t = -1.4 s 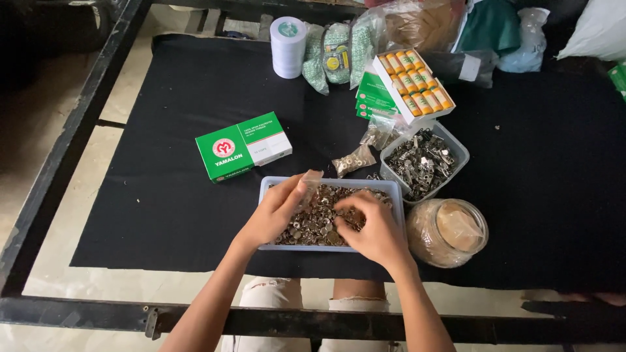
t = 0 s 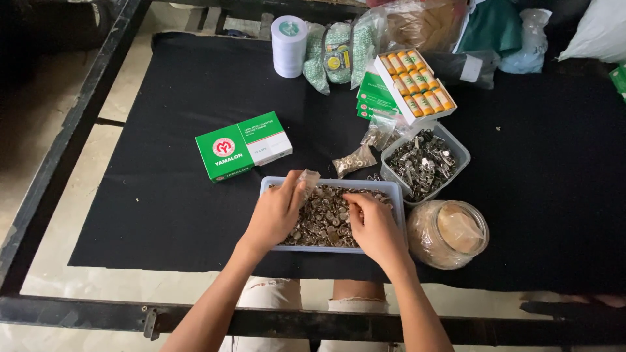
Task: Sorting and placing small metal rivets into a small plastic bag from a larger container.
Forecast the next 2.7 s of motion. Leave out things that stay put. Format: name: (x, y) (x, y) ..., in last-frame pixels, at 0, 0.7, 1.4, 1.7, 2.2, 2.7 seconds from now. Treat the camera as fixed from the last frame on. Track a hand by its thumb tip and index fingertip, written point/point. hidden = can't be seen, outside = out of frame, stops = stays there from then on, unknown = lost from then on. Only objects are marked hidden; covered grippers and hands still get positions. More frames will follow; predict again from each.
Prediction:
small clear plastic bag: (307, 183) (311, 191) (312, 187) (312, 187) (311, 196) (300, 183)
left hand: (303, 182)/(304, 177) (299, 189)/(316, 173) (311, 191)/(321, 178) (307, 189)/(318, 178) (308, 193)/(313, 194) (310, 188)/(312, 172)
right hand: (351, 207)/(343, 197) (336, 218)/(332, 204) (346, 210)/(337, 195) (348, 207)/(338, 194) (324, 233)/(324, 212) (327, 223)/(330, 201)

